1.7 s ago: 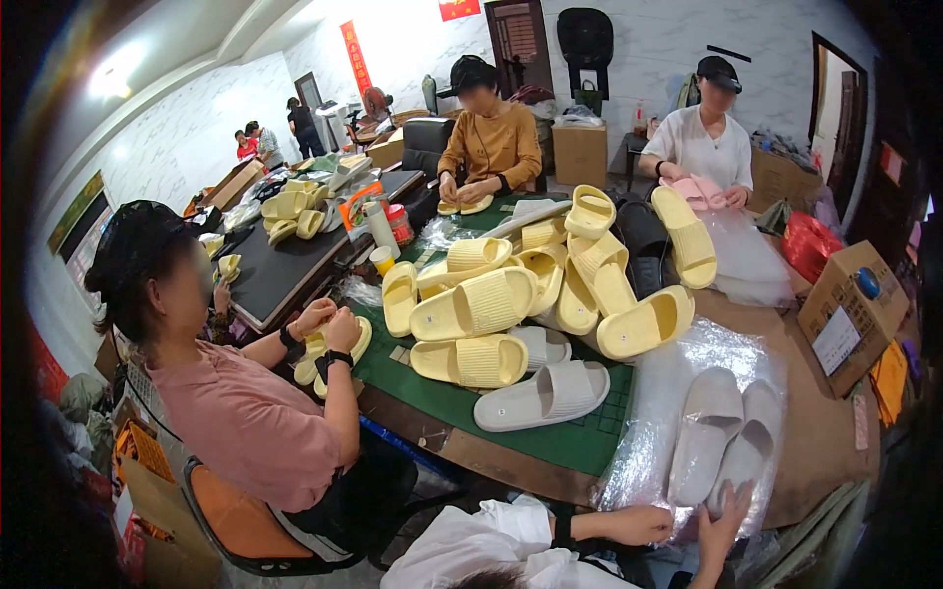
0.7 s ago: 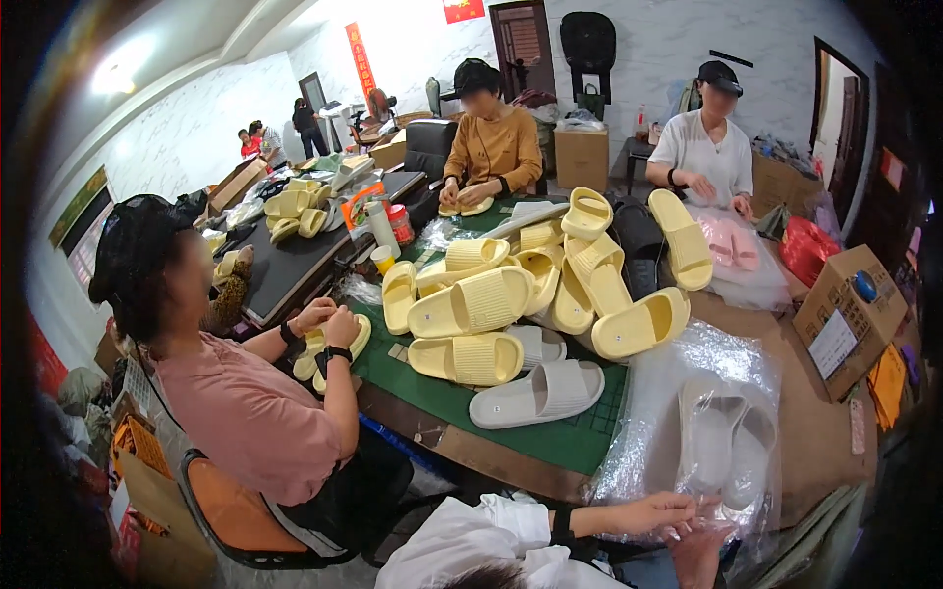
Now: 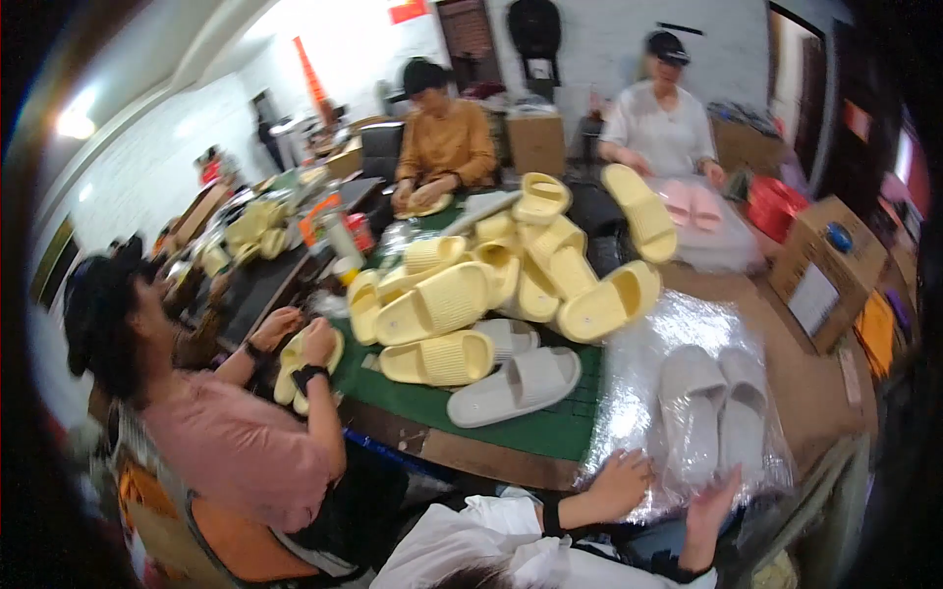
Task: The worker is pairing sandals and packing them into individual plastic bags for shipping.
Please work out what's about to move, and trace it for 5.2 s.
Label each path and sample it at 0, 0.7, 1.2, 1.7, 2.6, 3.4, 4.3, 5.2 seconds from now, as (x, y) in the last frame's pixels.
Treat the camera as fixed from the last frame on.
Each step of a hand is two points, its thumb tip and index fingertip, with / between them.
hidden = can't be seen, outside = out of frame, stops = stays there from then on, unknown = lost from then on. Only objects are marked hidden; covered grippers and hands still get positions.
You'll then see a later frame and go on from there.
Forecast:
pair of gray sandals: (712, 417) (790, 380) (796, 398) stops
clear plastic bag: (712, 420) (783, 396) (798, 419) stops
pair of yellow sandals: (433, 303) (433, 303) (433, 303) (433, 303) (446, 275) (699, 396) (707, 395) (707, 395)
left hand: (638, 495)/(651, 478) (632, 490)/(656, 471) (636, 457)/(649, 429) (442, 353)/(404, 340) (437, 249)/(443, 245) (706, 416)/(708, 382) (649, 436)/(670, 435) (690, 370)/(698, 367)
right hand: (737, 467)/(723, 462) (820, 444)/(814, 439) (679, 456)/(699, 432) (652, 460)/(663, 444) (650, 462)/(662, 447) (650, 462)/(663, 445) (553, 527)/(553, 486) (586, 494)/(599, 457)

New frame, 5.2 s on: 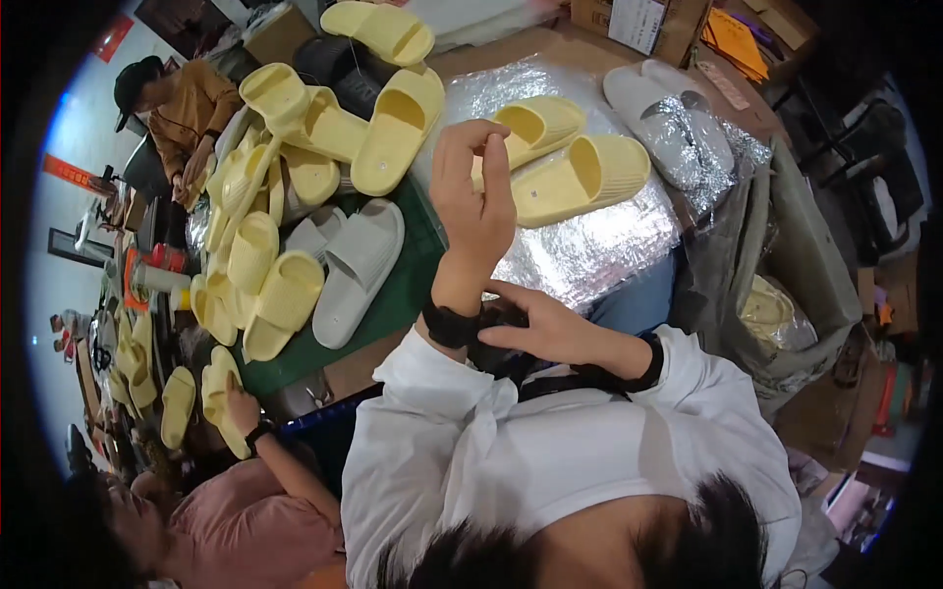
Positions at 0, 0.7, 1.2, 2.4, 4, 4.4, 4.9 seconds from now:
pair of yellow sandals: (557, 159) (557, 159) (547, 156) (685, 262) (598, 188) (555, 193) (554, 193)
clear plastic bag: (553, 191) (553, 191) (553, 191) (532, 198) (530, 209) (537, 203) (561, 189)
left hand: (491, 144)/(501, 136) (634, 355)/(633, 306) (560, 292)/(567, 263) (548, 291)/(552, 252) (632, 344)/(664, 313) (589, 298)/(594, 255) (527, 311)/(547, 282)
right hand: (481, 343)/(472, 293) (568, 179)/(554, 163) (526, 180)/(542, 139) (630, 227)/(621, 194) (627, 239)/(616, 205) (602, 265)/(603, 237) (577, 286)/(552, 289)

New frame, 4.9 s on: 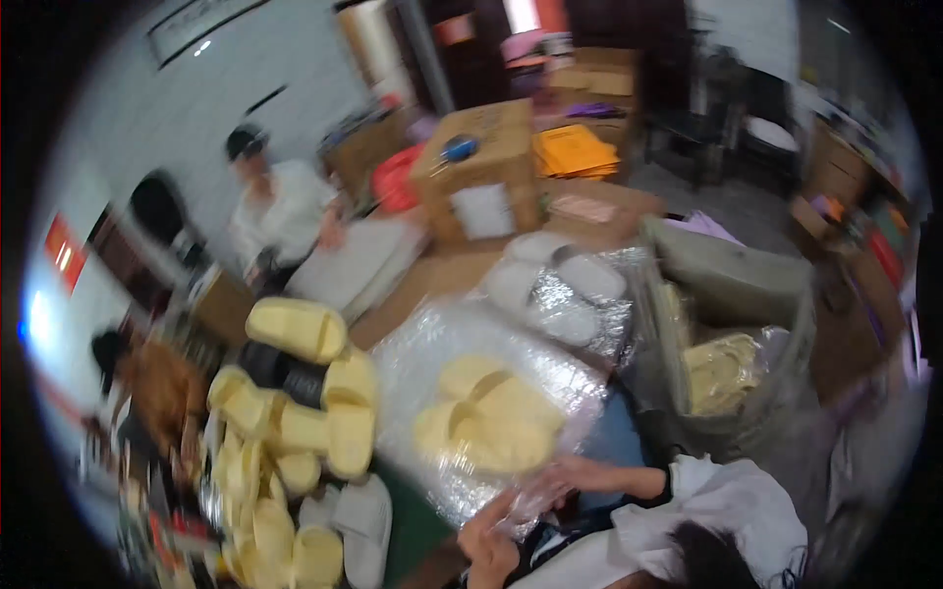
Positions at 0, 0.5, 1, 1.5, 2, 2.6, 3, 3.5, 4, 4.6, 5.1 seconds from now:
pair of yellow sandals: (489, 415) (471, 379) (496, 377) (511, 382) (515, 381) (413, 221) (491, 274) stops
clear plastic bag: (489, 415) (491, 381) (510, 378) (500, 392) (521, 398) (415, 227) (512, 279) stops
pair of yellow sandals: (298, 548) (298, 548) (298, 548) (298, 548) (298, 548) (298, 548) (298, 548) (298, 548) (304, 552) (308, 551) (321, 490)
left hand: (497, 526)/(509, 494) (549, 505)/(554, 501) (508, 506)/(502, 499) (525, 506)/(509, 482) (557, 504)/(536, 481) (554, 503)/(535, 477) (551, 503)/(532, 478) (394, 520)/(370, 508) (301, 537)/(272, 547) (303, 549)/(295, 542) (368, 518)/(326, 499)
right hand: (543, 475)/(528, 485) (495, 441)/(498, 423) (529, 415)/(518, 416) (543, 419)/(535, 420) (571, 411)/(559, 400) (451, 227)/(432, 201) (536, 309)/(530, 295) (503, 493)/(486, 467) stops

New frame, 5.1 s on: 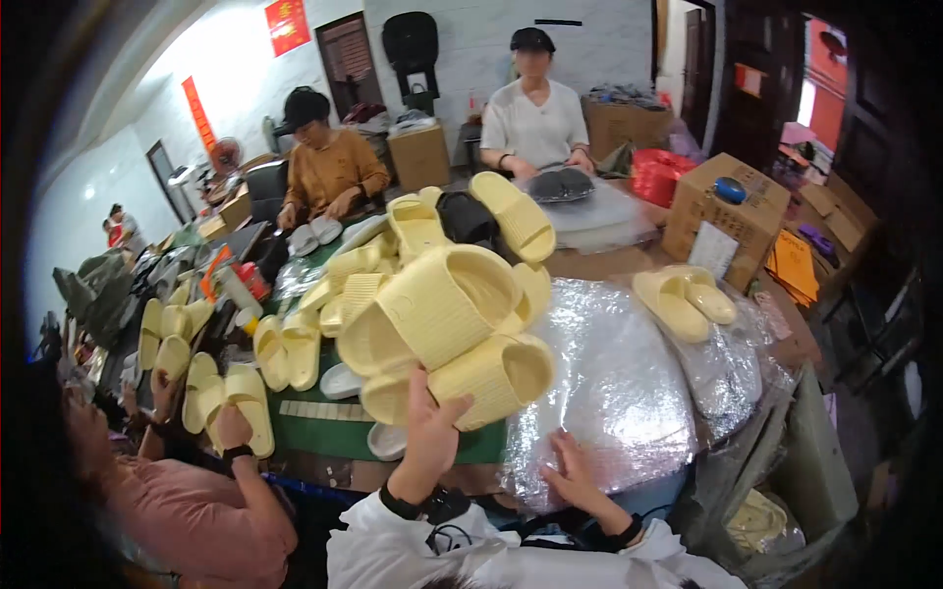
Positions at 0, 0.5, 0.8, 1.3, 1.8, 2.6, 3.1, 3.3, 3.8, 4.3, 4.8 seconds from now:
pair of yellow sandals: (449, 342) (590, 407) (594, 417) (594, 417) (596, 408) (596, 403) (595, 420) (613, 493) (621, 493) (620, 481) (621, 452)
clear plastic bag: (604, 386) (604, 386) (604, 386) (597, 383) (601, 388) (601, 388) (600, 389) (610, 391) (609, 388) (604, 392) (610, 407)
left hand: (468, 394)/(442, 352) (613, 407)/(611, 388) (577, 489)/(583, 488) (562, 502)/(567, 490) (552, 487)/(574, 471) (546, 481)/(554, 467) (548, 483)/(556, 462) (550, 464)/(558, 445) (533, 442)/(541, 423) (545, 449)/(544, 427) (574, 469)/(592, 454)
right hand: (543, 470)/(553, 440) (542, 475)/(545, 454) (549, 480)/(547, 461) (585, 482)/(586, 481) (572, 427)/(572, 413) (560, 412)/(572, 390) (593, 433)/(587, 414) (624, 504)/(602, 486) (600, 505)/(600, 490) (587, 496)/(593, 479) (591, 474)/(599, 458)

